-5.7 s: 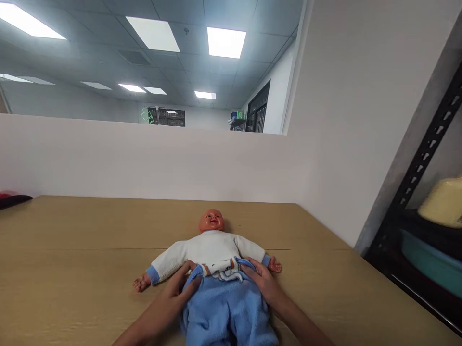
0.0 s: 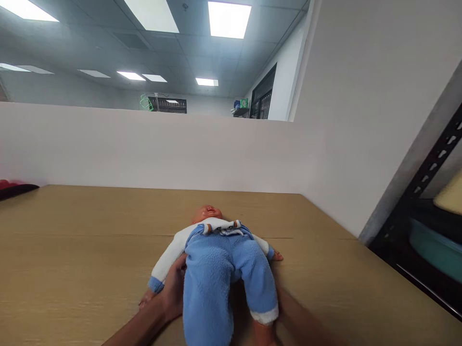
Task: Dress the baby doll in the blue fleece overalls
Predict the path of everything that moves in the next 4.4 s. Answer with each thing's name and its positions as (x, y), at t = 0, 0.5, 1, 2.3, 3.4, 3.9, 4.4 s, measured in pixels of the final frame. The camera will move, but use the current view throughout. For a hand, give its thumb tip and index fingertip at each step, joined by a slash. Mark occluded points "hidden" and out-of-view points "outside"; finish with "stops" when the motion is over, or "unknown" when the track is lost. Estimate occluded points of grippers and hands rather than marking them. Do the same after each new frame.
baby doll in white top: (217, 242) (214, 247) hidden (213, 251) (213, 251) (213, 254) (217, 245)
blue fleece overalls: (222, 267) (213, 271) hidden (210, 273) (212, 272) (206, 270) (209, 262)

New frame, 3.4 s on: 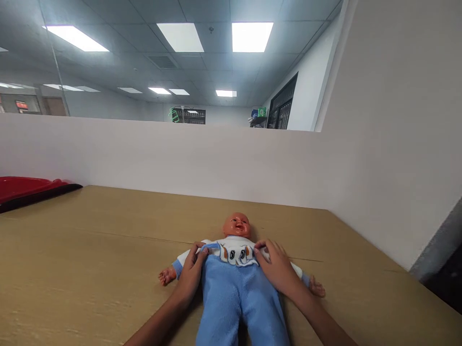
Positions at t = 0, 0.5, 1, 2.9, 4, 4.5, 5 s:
baby doll in white top: (237, 267) (235, 270) (240, 261) (235, 281) (234, 280) (221, 274) (226, 273)
blue fleece overalls: (238, 292) (232, 289) (236, 281) (229, 295) (229, 292) (229, 292) (221, 295)
left hand: (210, 249)/(210, 252) (217, 260)/(220, 255) (211, 256)/(215, 251) (235, 237)/(232, 245) (205, 256)/(207, 249) (200, 249)/(201, 239) (248, 277)/(253, 269)
right hand: (255, 248)/(253, 250) (204, 263)/(184, 259) (212, 241)/(200, 230) (236, 245)/(232, 236) (251, 251)/(246, 244) (302, 307)/(300, 294) (289, 290)/(292, 272)

